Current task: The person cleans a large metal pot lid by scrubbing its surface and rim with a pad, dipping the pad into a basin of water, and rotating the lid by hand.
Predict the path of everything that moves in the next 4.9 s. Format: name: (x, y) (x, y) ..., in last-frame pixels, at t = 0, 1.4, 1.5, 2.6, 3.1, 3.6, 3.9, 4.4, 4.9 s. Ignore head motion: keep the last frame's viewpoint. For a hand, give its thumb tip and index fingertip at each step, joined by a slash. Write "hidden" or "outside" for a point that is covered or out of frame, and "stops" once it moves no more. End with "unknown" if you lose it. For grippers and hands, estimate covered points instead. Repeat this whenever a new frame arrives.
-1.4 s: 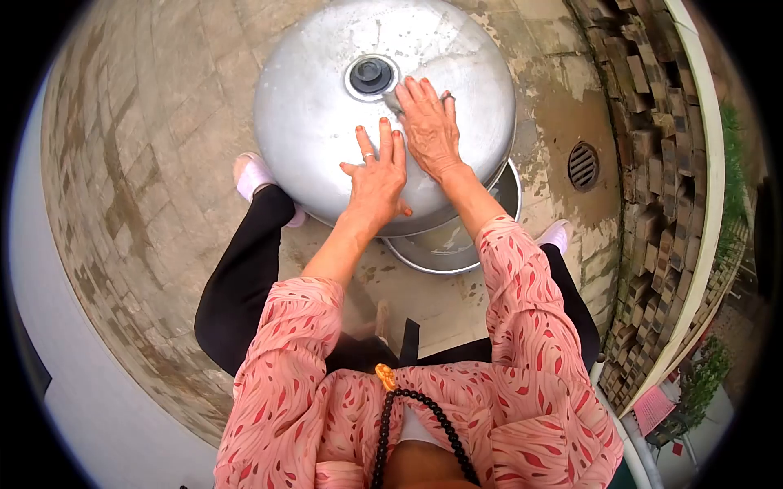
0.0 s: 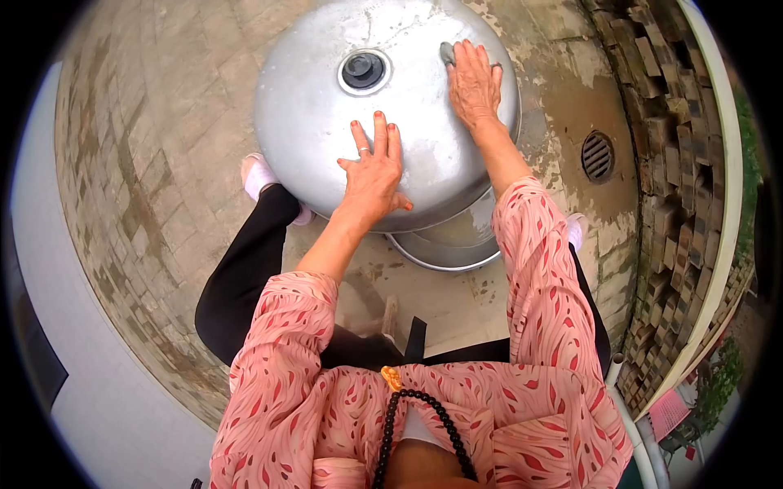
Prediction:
large domed metal pot lid with black knob: (385, 103) (417, 117) (421, 118) (425, 122) (424, 121) (421, 122) (422, 121) (406, 117) (384, 110)
gray scrubbing pad: (453, 55) (520, 120) (515, 150) (520, 128) (515, 130) (515, 140) (513, 142) (499, 146) (392, 119)
right hand: (449, 71)/(454, 47) (509, 131)/(519, 119) (504, 159)/(516, 148) (522, 132)/(525, 125) (522, 134)/(521, 128) (519, 141)/(521, 136) (521, 144)/(522, 138) (495, 160)/(499, 152) (405, 126)/(401, 122)

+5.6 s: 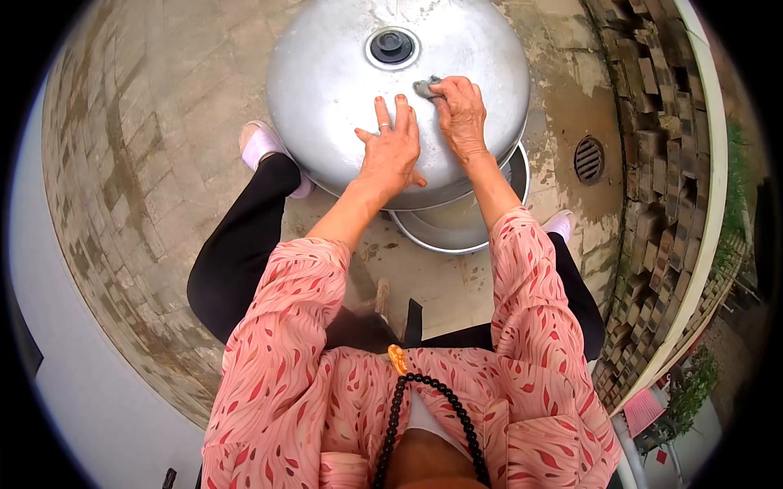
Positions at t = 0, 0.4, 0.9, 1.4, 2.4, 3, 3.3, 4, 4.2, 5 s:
large domed metal pot lid with black knob: (398, 88) (389, 104) (372, 133) (366, 84) (390, 113) (405, 99) (400, 100) (439, 109) stops
gray scrubbing pad: (428, 88) (457, 133) (455, 148) (399, 52) (540, 138) (497, 178) (445, 207) (505, 163) (479, 185) (513, 152)
left hand: (416, 181)/(408, 110) (392, 181)/(391, 139) (292, 160)/(280, 133) (355, 140)/(361, 84) (299, 136)/(266, 109) (303, 91)/(274, 70) (313, 64)/(301, 37) (393, 159)/(412, 83) stops
right hand: (437, 101)/(434, 90) (466, 150)/(462, 136) (463, 163)/(460, 148) (401, 59)/(400, 46) (537, 132)/(540, 132) (492, 173)/(494, 171) (448, 198)/(452, 194) (509, 159)/(507, 158) (479, 180)/(480, 182) (506, 150)/(510, 156)

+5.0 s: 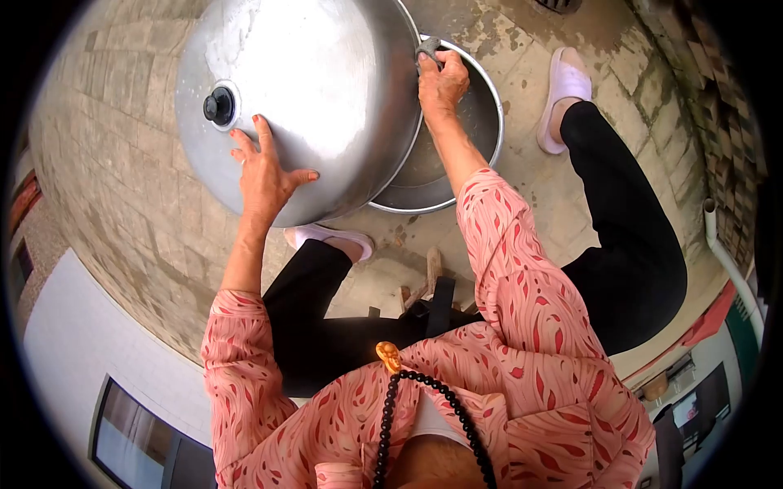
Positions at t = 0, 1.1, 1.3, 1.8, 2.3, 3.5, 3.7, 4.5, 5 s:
large domed metal pot lid with black knob: (298, 101) (297, 102) (295, 104) (296, 109) (298, 112) (256, 116) (249, 119) stops
gray scrubbing pad: (428, 53) (410, 122) (421, 70) (411, 103) (393, 130) (282, 94) (234, 72) (214, 89) (208, 92)
right hand: (418, 58)/(431, 59) (400, 128)/(413, 126) (410, 79)/(422, 77) (404, 105)/(415, 106) (388, 131)/(401, 133) (300, 81)/(274, 82) (249, 60)/(229, 61) (229, 71)/(211, 75) (229, 76)/(202, 83)

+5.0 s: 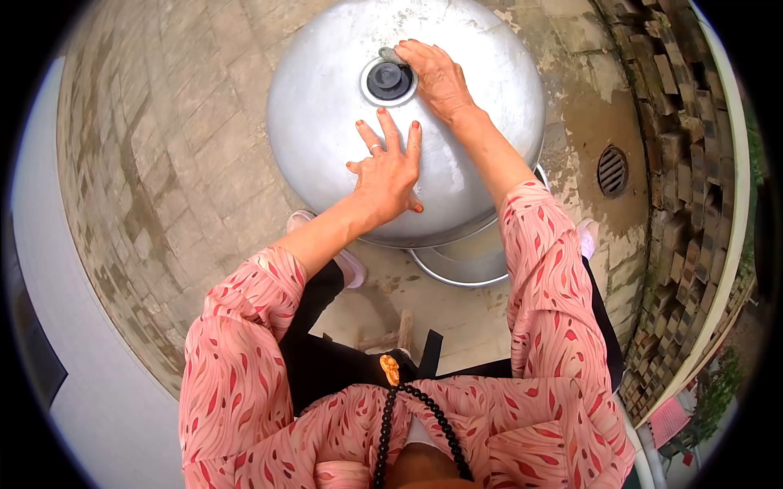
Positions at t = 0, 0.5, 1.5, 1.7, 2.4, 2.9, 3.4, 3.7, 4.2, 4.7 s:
large domed metal pot lid with black knob: (405, 117) (407, 117) (401, 119) (400, 119) (411, 120) (431, 126) (446, 128) (445, 129) (447, 134) (440, 132)
gray scrubbing pad: (393, 56) (407, 101) (407, 73) (399, 104) (452, 126) (488, 145) (503, 159) (537, 164) (492, 139) (550, 118)
right hand: (422, 67)/(398, 45) (417, 120)/(406, 94) (420, 83)/(407, 63) (420, 111)/(402, 95) (472, 142)/(456, 120) (513, 158)/(500, 134) (517, 171)/(514, 150) (530, 181)/(545, 163) (503, 144)/(503, 138) (547, 131)/(548, 124)

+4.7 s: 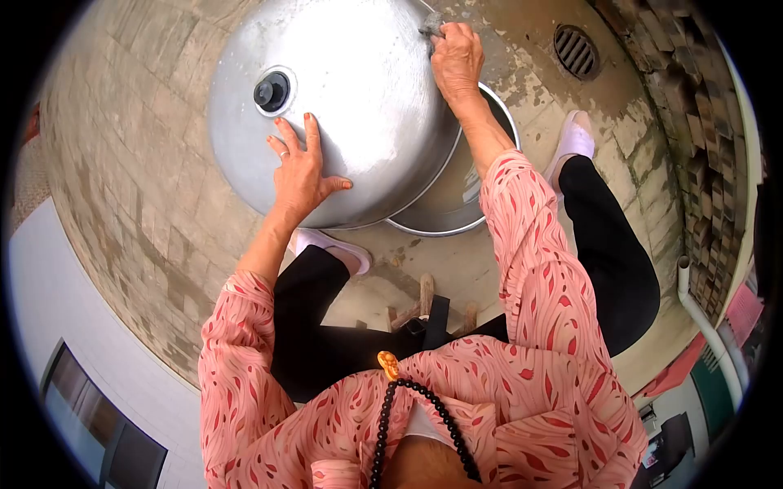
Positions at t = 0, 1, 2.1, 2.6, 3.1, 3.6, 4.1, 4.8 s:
gray scrubbing pad: (432, 28) (386, 100) (325, 90) (387, 31) (466, 159) (347, 132) (369, 119) (357, 99)
right hand: (438, 42)/(433, 35) (414, 95)/(407, 88) (355, 80)/(351, 84) (418, 33)/(409, 27) (471, 156)/(473, 149) (390, 112)/(376, 94) (422, 102)/(406, 90) (404, 97)/(395, 88)

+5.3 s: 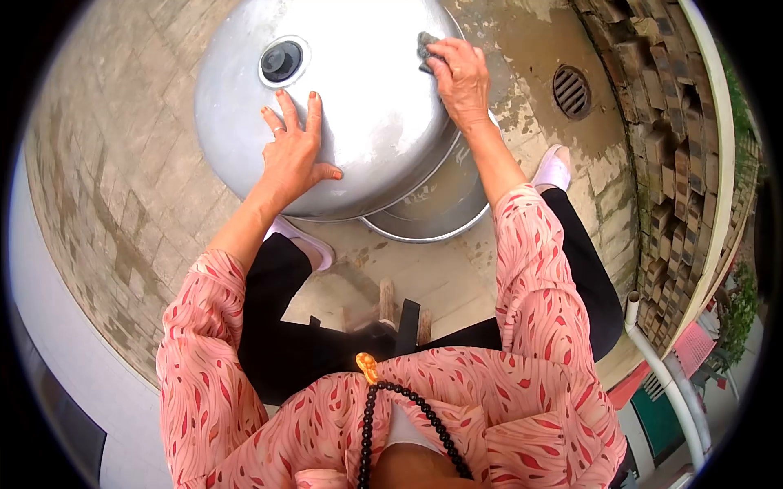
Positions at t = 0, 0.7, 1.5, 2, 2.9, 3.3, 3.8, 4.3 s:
large domed metal pot lid with black knob: (332, 92) (331, 92) (325, 88) (334, 93) (340, 92) (346, 82) (358, 87) (361, 76)
gray scrubbing pad: (427, 50) (357, 108) (307, 51) (398, 141) (456, 143) (456, 143) (456, 143) (467, 65)
left hand: (329, 179)/(313, 93) (329, 179)/(311, 95) (331, 182)/(311, 96) (332, 179)/(311, 96) (344, 189)/(273, 177) (305, 167)/(250, 150) (334, 151)/(325, 83) (341, 168)/(342, 85)
right hand: (435, 60)/(433, 49) (373, 122)/(365, 113) (330, 66)/(325, 61) (406, 141)/(403, 134) (458, 105)/(450, 105) (444, 142)/(433, 134) (423, 159)/(447, 146) (448, 70)/(447, 62)

